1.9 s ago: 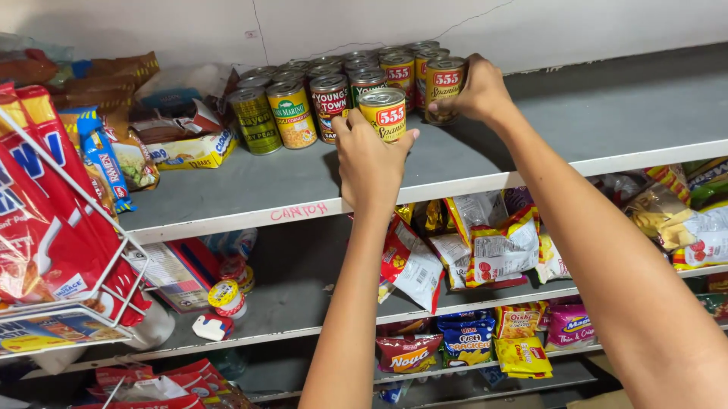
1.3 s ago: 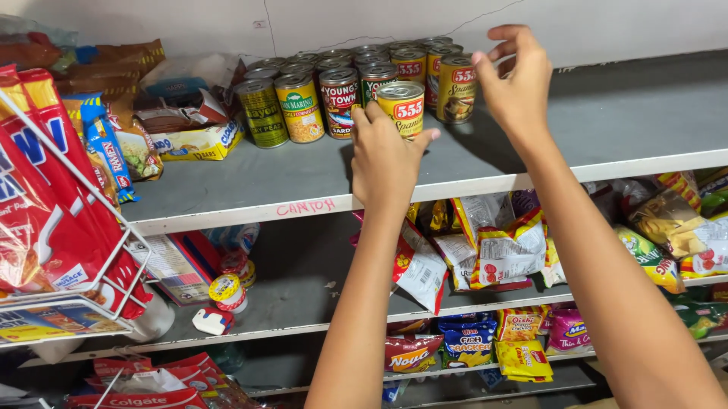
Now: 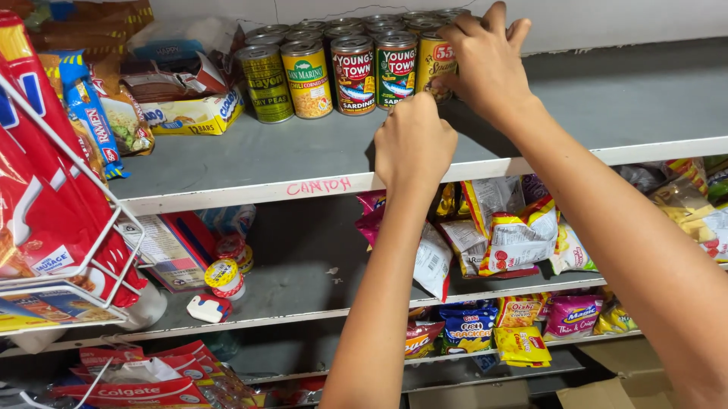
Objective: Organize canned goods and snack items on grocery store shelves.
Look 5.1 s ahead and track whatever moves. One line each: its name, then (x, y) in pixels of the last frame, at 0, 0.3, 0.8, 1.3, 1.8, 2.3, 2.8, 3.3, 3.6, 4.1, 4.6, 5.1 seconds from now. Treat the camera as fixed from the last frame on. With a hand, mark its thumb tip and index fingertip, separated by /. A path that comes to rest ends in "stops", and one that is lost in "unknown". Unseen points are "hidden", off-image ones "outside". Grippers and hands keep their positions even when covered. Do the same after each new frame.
left hand: (433, 121)/(428, 122) (433, 118)/(427, 120) (440, 114)/(430, 117) (440, 125)/(439, 112) (486, 220)/(475, 166) outside unknown
right hand: (440, 85)/(446, 36) (438, 76)/(452, 25) (473, 76)/(486, 28) (514, 90)/(537, 49) (636, 174)/(659, 126) outside unknown

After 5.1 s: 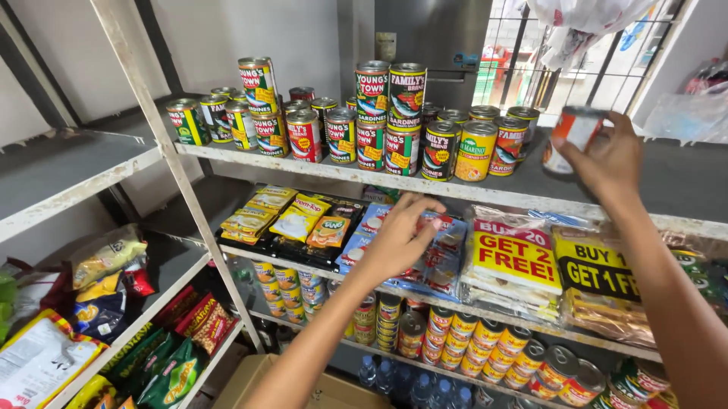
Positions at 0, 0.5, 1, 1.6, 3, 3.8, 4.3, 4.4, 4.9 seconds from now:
orange and white can: (572, 141) (568, 158) (566, 158) (566, 158) (566, 158) (566, 158) hidden hidden hidden
black Family's sardine can: (439, 150) (439, 150) (453, 148) (411, 170) (334, 320) (317, 323) (316, 329) (314, 335) outside
black Family's sardine can: (407, 92) (407, 92) (407, 92) (407, 92) (425, 86) (423, 75) (386, 228) (363, 278) (271, 392)
left hand: (438, 223)/(440, 210) (453, 164)/(447, 127) (458, 164)/(449, 137) (418, 146)/(396, 136) (325, 281)/(328, 284) (310, 289)/(319, 290) (292, 315)/(312, 305) (295, 326)/(308, 314) outside
right hand: (561, 141)/(600, 113) (563, 160)/(611, 126) (602, 161)/(626, 138) (528, 161)/(535, 140) (401, 93)/(426, 74) (404, 89)/(448, 51) (380, 220)/(379, 200) (366, 262)/(354, 260) (276, 357)/(256, 383)

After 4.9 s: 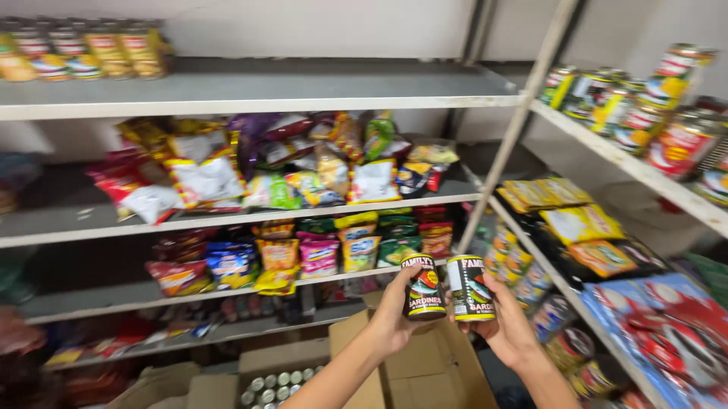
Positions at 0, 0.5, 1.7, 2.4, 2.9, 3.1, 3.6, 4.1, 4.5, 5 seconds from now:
black Family's sardine can: (423, 287) (300, 282) (18, 250) outside outside outside outside outside outside outside
black Family's sardine can: (471, 289) (345, 273) (103, 211) (44, 150) outside outside outside outside outside (15, 61)
left hand: (417, 265)/(434, 277) (293, 263)/(312, 263) (5, 236)/(35, 231) outside outside outside outside outside outside outside
right hand: (488, 275)/(460, 278) (357, 262)/(340, 268) (100, 199)/(88, 207) (27, 138)/(28, 146) outside outside outside/(2, 49) outside outside/(2, 47) (6, 78)/(44, 73)

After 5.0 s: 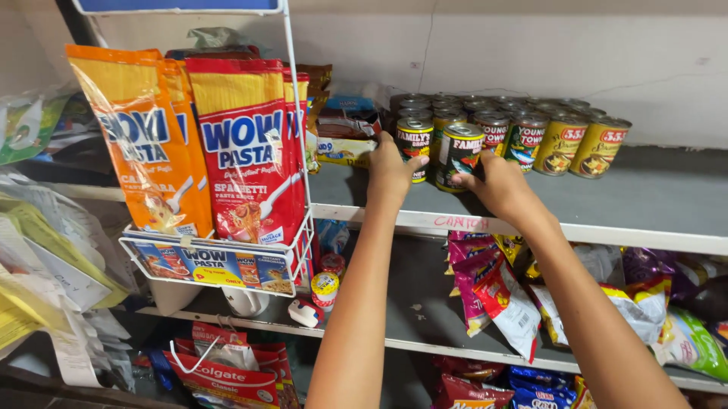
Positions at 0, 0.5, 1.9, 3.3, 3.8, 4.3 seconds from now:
left hand: (425, 158)/(393, 142) (425, 157)/(393, 143) (427, 172)/(398, 152) (419, 251)/(428, 201) (426, 267)/(460, 208) outside
right hand: (454, 178)/(484, 172) (446, 169)/(474, 162) (439, 176)/(471, 164) (491, 175)/(514, 155) (545, 253)/(556, 217) outside

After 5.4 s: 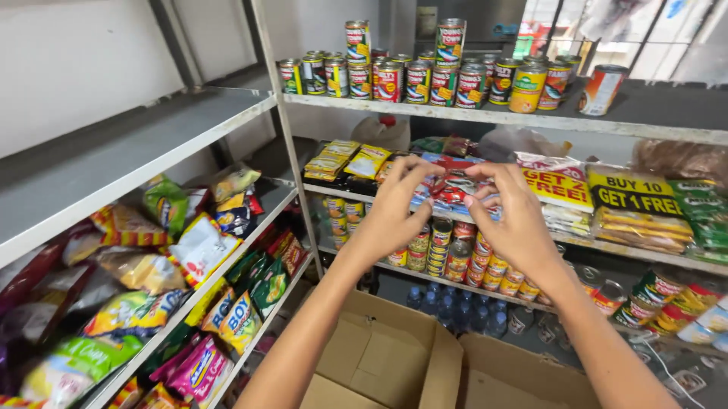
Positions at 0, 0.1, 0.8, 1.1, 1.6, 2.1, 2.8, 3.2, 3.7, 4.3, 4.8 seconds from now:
green Young's Town sardine can: (450, 41) (450, 41) (450, 41) (450, 41) (442, 38) (448, 50) (439, 62) (452, 59) (416, 88) (363, 135) (260, 288)
green Young's Town sardine can: (358, 41) (358, 41) (358, 41) (358, 41) (358, 41) (362, 34) (365, 16) (381, 56) (384, 95) (342, 152) (212, 370)
left hand: (426, 204)/(439, 171) (427, 191)/(437, 161) (413, 139)/(414, 118) (398, 125)/(397, 110) (375, 101)/(370, 89) (361, 50)/(337, 32) (371, 36)/(342, 8) (378, 60)/(370, 59) (358, 98)/(365, 99) (316, 149)/(301, 146) (188, 325)/(190, 304)
right hand: (468, 199)/(470, 172) (475, 187)/(479, 160) (450, 96)/(452, 78) (432, 55)/(456, 20) (433, 51)/(457, 30) (436, 74)/(464, 43) (427, 91)/(451, 60) (426, 91)/(445, 51) (402, 92)/(385, 93) (351, 129)/(329, 129) (253, 257)/(221, 264)

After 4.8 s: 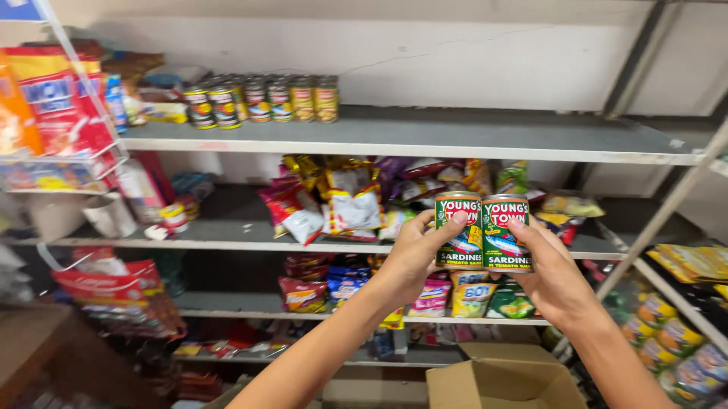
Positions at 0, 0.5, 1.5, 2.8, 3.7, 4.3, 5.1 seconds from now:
green Young's Town sardine can: (506, 233) (376, 247) (330, 191) (249, 104) (249, 110) (229, 107) (227, 110)
green Young's Town sardine can: (458, 231) (321, 255) (292, 202) (176, 90) (184, 105) (196, 104) (190, 104)
left hand: (461, 216)/(466, 215) (322, 238)/(338, 239) (303, 198)/(310, 196) (190, 91)/(184, 78) (200, 108)/(188, 96) (213, 118)/(204, 109) (207, 119)/(186, 88)
right hand: (517, 223)/(497, 213) (377, 234)/(362, 224) (335, 177)/(321, 178) (233, 108)/(256, 89) (235, 121)/(252, 101) (222, 120)/(231, 106) (215, 121)/(232, 115)

